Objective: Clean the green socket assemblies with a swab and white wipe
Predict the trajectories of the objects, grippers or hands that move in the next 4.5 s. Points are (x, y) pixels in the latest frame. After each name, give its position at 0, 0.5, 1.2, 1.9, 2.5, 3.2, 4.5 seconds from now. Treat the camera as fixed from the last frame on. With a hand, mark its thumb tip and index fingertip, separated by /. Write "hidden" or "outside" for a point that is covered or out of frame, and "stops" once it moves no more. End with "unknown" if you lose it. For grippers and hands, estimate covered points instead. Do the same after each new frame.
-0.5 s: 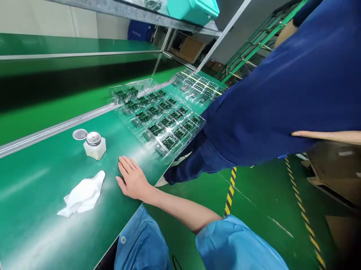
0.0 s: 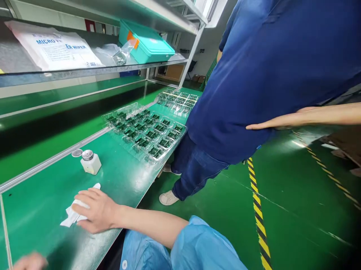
white wipe: (76, 210) (81, 185) (85, 177) (68, 178) (56, 181) (56, 182) (51, 184)
right hand: (77, 220)/(75, 207) (62, 191)/(63, 188) (58, 185)/(61, 186) (57, 173)/(52, 169) (55, 176)/(50, 175) (55, 181)/(46, 177) (55, 181)/(47, 182)

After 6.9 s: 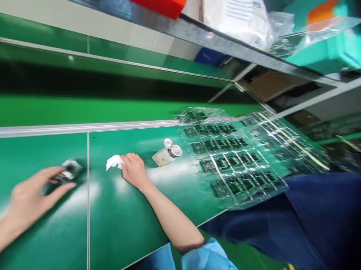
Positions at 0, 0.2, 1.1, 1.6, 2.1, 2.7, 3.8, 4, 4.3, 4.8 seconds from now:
white wipe: (115, 161) (119, 167) (124, 170) (124, 170) (124, 170) (124, 170) (113, 249) (88, 249) (90, 252) (101, 242)
green socket assembly: (68, 173) (95, 212) (125, 247) (123, 247) (123, 250) (110, 240) (95, 232) (96, 228) (101, 229) (98, 221)
left hand: (82, 191)/(72, 179) (102, 212)/(90, 207) (120, 251)/(116, 219) (122, 252)/(120, 225) (122, 256)/(118, 232) (96, 253)/(97, 212) (99, 238)/(76, 233) (94, 241)/(81, 231) (90, 238)/(85, 229) (104, 227)/(95, 217)
right hand: (123, 161)/(118, 156) (128, 175)/(126, 160) (120, 251)/(122, 214) (133, 259)/(124, 215) (124, 237)/(116, 221) (114, 264)/(114, 217) (119, 254)/(113, 252) (96, 267)/(85, 249) (96, 263)/(85, 245) (109, 249)/(103, 237)

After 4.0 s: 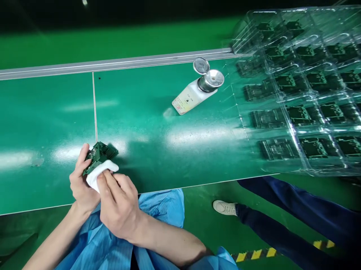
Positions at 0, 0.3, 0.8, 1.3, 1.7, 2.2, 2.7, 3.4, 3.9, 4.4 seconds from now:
white wipe: (100, 174) (103, 177) (110, 171) (116, 195) (154, 176) (107, 180) (156, 179) (157, 153) (121, 171) (159, 172)
green socket assembly: (100, 157) (107, 160) (109, 152) (108, 165) (100, 162) (109, 160) (106, 160) (111, 164) (112, 174) (96, 156)
left hand: (108, 171)/(94, 160) (105, 168)/(99, 160) (118, 163)/(104, 151) (113, 173)/(97, 158) (112, 173)/(91, 158) (116, 173)/(100, 159) (117, 168)/(98, 151) (120, 173)/(102, 150) (115, 177)/(119, 158) (103, 166)/(91, 146)
right hand: (107, 188)/(97, 173) (108, 185)/(99, 171) (121, 179)/(110, 166) (135, 188)/(121, 179) (156, 170)/(152, 164) (112, 191)/(100, 186) (159, 175)/(153, 168) (162, 156)/(154, 148) (132, 183)/(124, 182) (171, 171)/(155, 169)

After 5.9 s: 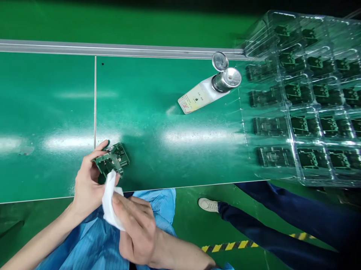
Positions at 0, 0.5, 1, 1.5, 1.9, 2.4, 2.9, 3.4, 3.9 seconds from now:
white wipe: (112, 201) (174, 152) stops
green socket assembly: (112, 161) (114, 164) (124, 177) (126, 178) (119, 180) (120, 179) (121, 178) (122, 186) (124, 191)
left hand: (120, 170)/(107, 153) (122, 173)/(109, 153) (127, 188)/(123, 160) (111, 175)/(123, 155) (109, 174)/(117, 160) (104, 171)/(111, 157) (106, 175)/(112, 155) (114, 201)/(115, 167) (117, 200)/(126, 168)
right hand: (125, 217)/(122, 194) (174, 163)/(185, 146) (117, 198)/(131, 153) (116, 197)/(130, 157) (125, 204)/(127, 159) (119, 207)/(131, 158) (114, 203)/(131, 157) (130, 189)/(134, 177) (130, 192)/(132, 181)

